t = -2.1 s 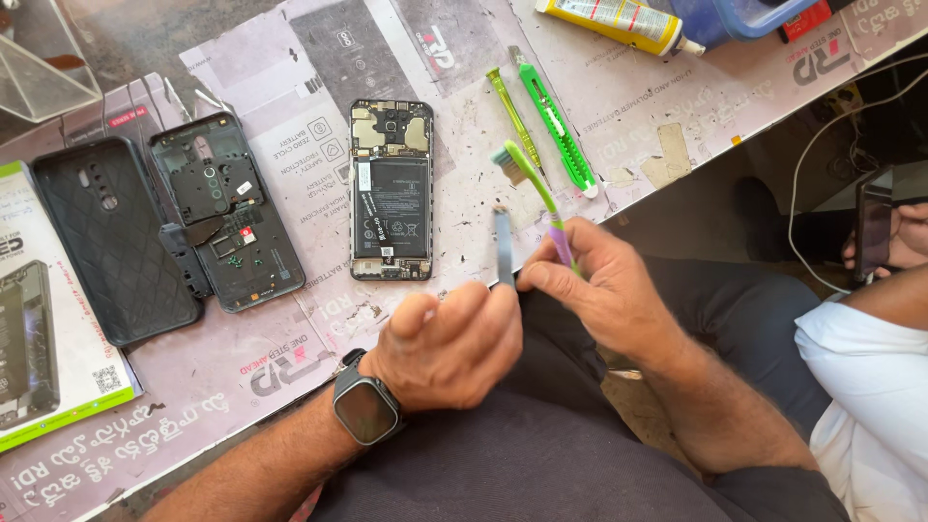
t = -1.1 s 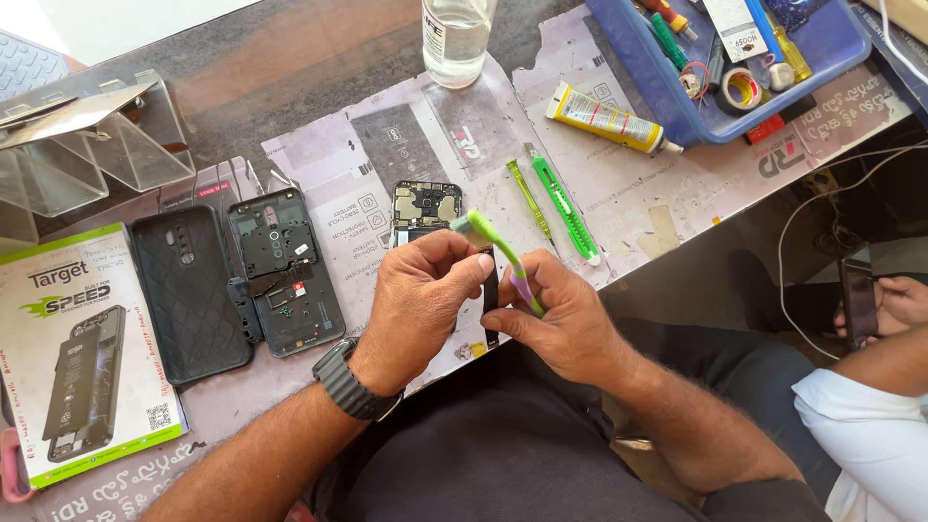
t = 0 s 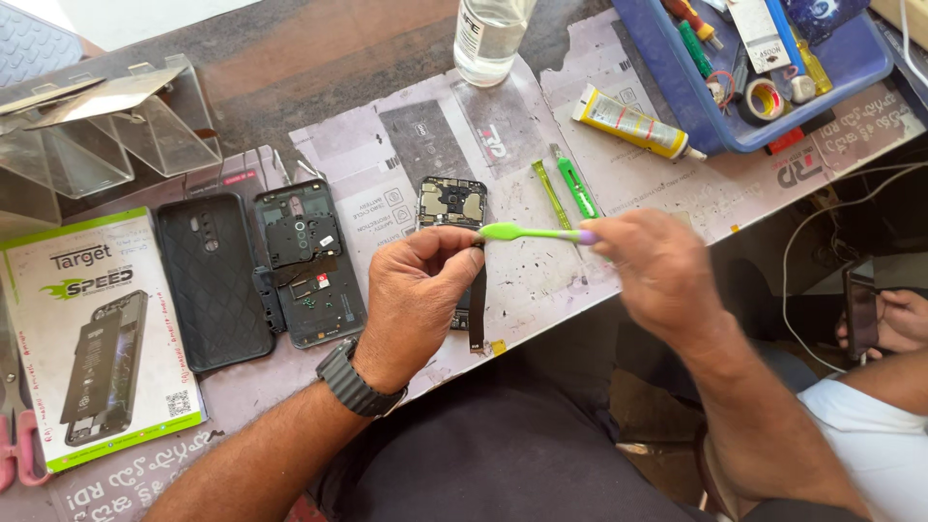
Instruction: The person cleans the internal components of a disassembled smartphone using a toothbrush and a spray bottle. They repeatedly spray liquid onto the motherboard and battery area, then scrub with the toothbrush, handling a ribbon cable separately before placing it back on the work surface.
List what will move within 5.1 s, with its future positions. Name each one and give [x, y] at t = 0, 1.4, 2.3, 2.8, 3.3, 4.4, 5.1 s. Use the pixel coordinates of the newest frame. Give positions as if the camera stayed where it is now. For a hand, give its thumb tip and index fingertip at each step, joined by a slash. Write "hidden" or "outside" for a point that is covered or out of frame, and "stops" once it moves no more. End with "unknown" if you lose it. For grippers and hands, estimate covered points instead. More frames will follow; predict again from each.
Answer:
green and purple toothbrush: [577, 236] [558, 238] [557, 235] [556, 234] [550, 243] [527, 172] [523, 268]
black ribbon cable: [477, 296] [474, 300] [474, 300] [469, 300] [464, 299] [459, 207] [413, 190]
left hand: [481, 251]/[489, 242] [473, 252]/[480, 243] [469, 254]/[477, 242] [464, 254]/[472, 241] [455, 250]/[462, 237] [466, 260]/[466, 247] [425, 230]/[427, 232]
right hand: [591, 245]/[582, 229] [575, 245]/[569, 226] [578, 242]/[571, 225] [569, 244]/[566, 227] [571, 246]/[569, 228] [472, 242]/[490, 224] [536, 274]/[525, 246]

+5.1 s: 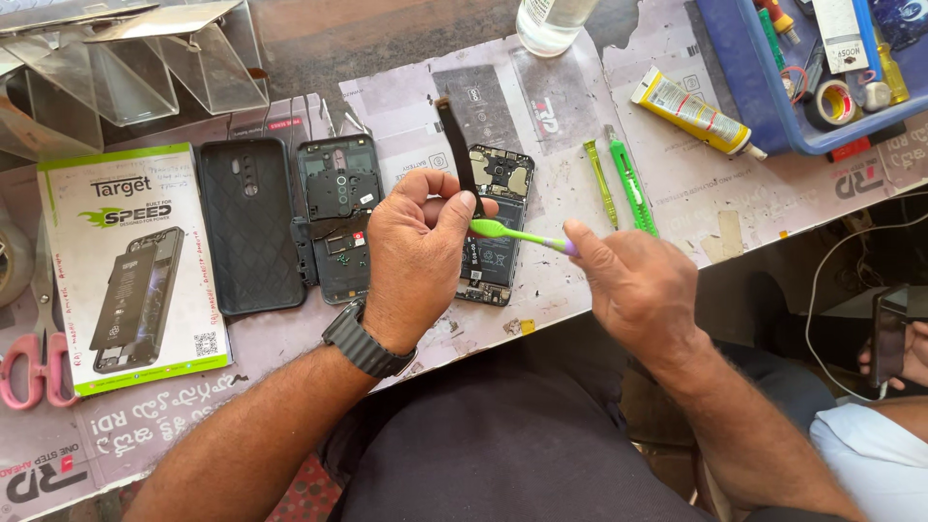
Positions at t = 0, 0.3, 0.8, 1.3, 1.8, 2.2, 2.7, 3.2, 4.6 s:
green and purple toothbrush: [563, 246] [574, 232] [562, 237] [570, 226] [581, 226] [577, 228] [583, 227] [566, 233] [678, 176]
black ribbon cable: [460, 152] [456, 155] [455, 152] [452, 153] [457, 153] [456, 153] [461, 154] [460, 152] [537, 225]
left hand: [467, 196]/[469, 198] [465, 196]/[467, 198] [466, 195]/[470, 198] [466, 192]/[468, 195] [469, 191]/[473, 193] [470, 191]/[474, 196] [472, 193]/[475, 198] [471, 194]/[475, 199] [511, 246]/[505, 238]
right hand: [574, 255]/[569, 224] [579, 244]/[572, 212] [582, 238]/[571, 212] [583, 232]/[578, 206] [587, 231]/[579, 207] [586, 233]/[577, 209] [590, 231]/[582, 206] [590, 233]/[577, 209] [569, 243]/[569, 222]

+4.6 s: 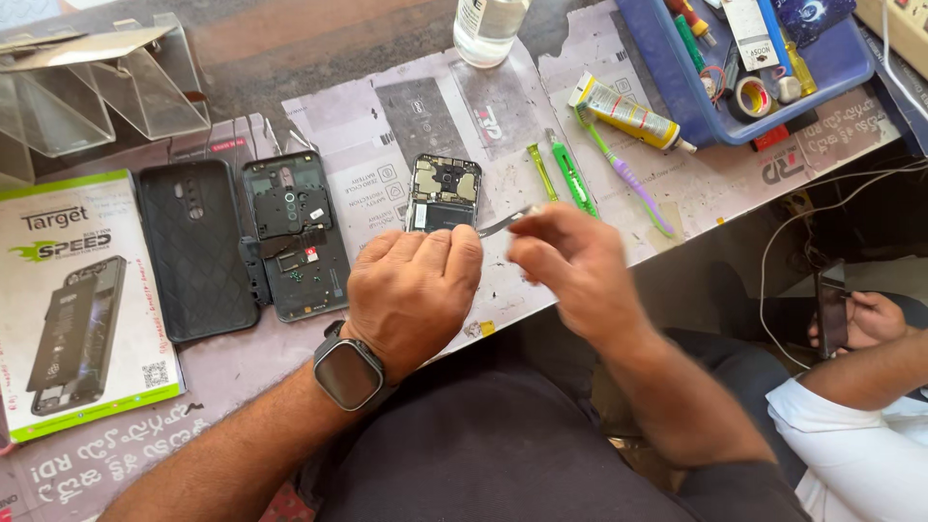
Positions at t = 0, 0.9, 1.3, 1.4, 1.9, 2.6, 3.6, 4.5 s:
black ribbon cable: [493, 228] [487, 237] [523, 257] stops
opened smartphone with exposed motherboard and battery: [442, 219] [442, 219] [442, 219] [442, 219] [442, 219] [452, 231] [430, 225] [423, 237]
left hand: [469, 250]/[462, 242] [466, 277]/[460, 256] [423, 315]/[413, 270] [426, 324]/[415, 276] [432, 324]/[418, 276] [435, 322]/[417, 288] [428, 243]/[430, 209] [427, 236]/[425, 212]
right hand: [524, 243]/[524, 223] [494, 245]/[491, 238] [539, 260]/[552, 212] [538, 244]/[553, 197] [478, 213]/[476, 156] [474, 197]/[466, 155] [457, 210]/[443, 162] [444, 229]/[437, 179]

